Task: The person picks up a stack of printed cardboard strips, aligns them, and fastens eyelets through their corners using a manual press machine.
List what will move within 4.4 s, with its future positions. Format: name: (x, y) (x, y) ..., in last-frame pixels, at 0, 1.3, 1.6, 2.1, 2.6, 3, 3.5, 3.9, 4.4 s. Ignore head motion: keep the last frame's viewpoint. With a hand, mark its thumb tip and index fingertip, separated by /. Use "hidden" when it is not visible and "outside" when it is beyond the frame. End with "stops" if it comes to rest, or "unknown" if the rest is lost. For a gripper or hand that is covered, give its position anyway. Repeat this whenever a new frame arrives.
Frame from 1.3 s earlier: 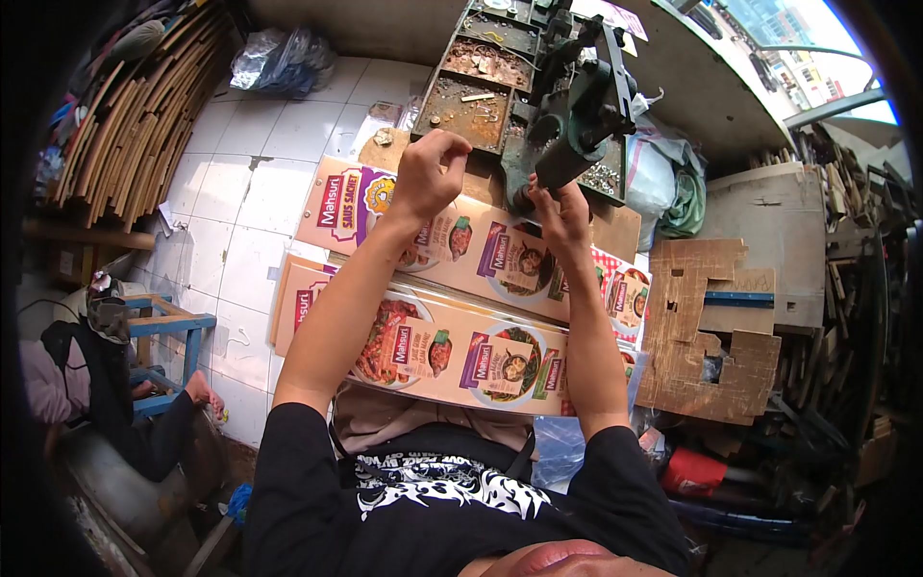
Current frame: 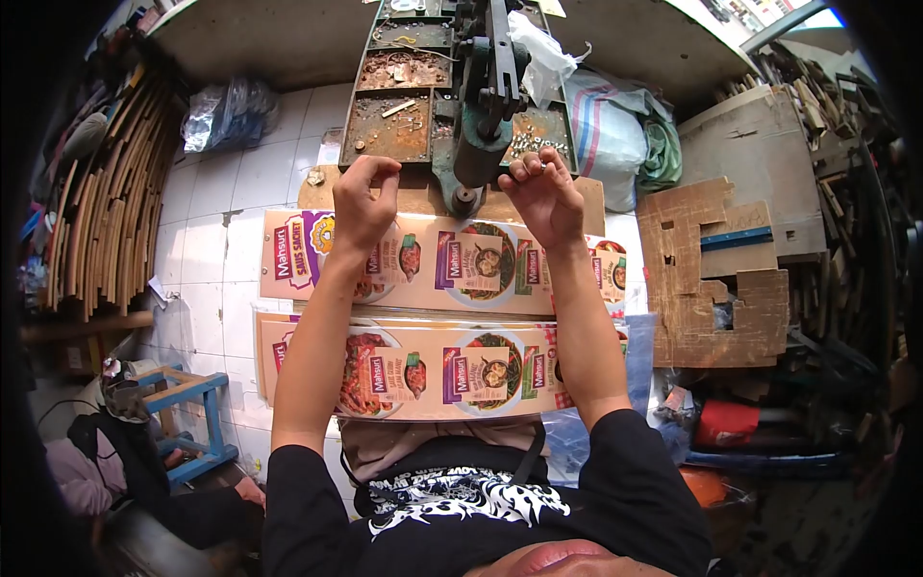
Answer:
small metal eyelet: hidden hidden hidden hidden (525, 170) (545, 166) hidden hidden hidden
right hand: (553, 168)/(548, 155) (510, 171)/(508, 150) (500, 168)/(499, 147) (499, 169)/(501, 152) (533, 171)/(535, 160) (551, 170)/(546, 158) (564, 187)/(566, 169) (553, 183)/(564, 174) (557, 184)/(558, 166)

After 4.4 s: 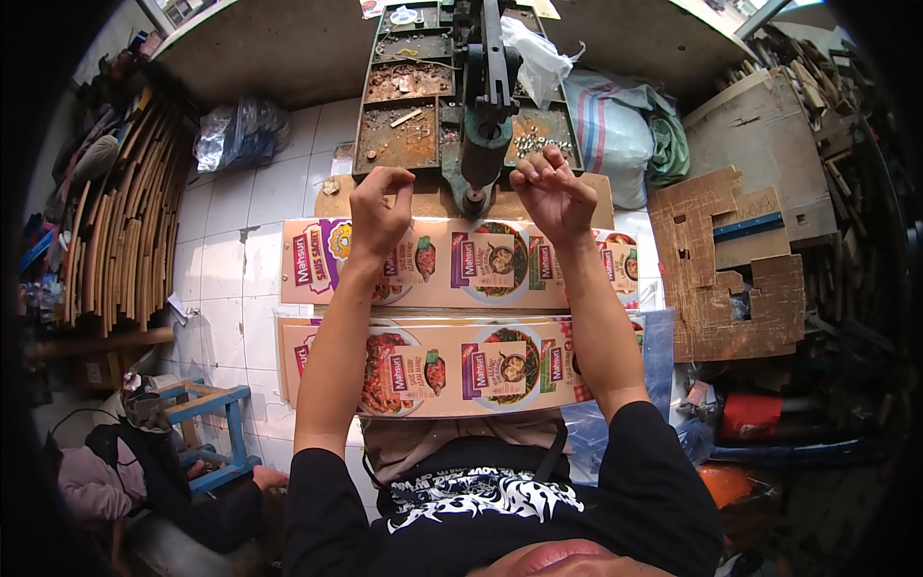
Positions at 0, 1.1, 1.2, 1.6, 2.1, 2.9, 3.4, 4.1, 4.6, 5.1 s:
small metal eyelet: hidden (535, 179) (532, 179) (505, 191) (485, 190) (472, 189) (473, 186) hidden hidden hidden
left hand: (406, 184)/(409, 179) (406, 185)/(409, 179) (406, 185)/(409, 179) (406, 186)/(407, 180) (405, 186)/(408, 180) (404, 186)/(408, 181) (406, 187)/(410, 182) (401, 188)/(405, 182) (386, 177)/(390, 171) (330, 162)/(331, 156)
right hand: (560, 178)/(560, 161) (551, 184)/(504, 138) (544, 185)/(501, 139) (510, 191)/(489, 146) (488, 194)/(479, 152) (474, 192)/(469, 159) (473, 193)/(471, 161) (546, 150)/(525, 140) (713, 185)/(696, 164) (631, 293)/(623, 278)

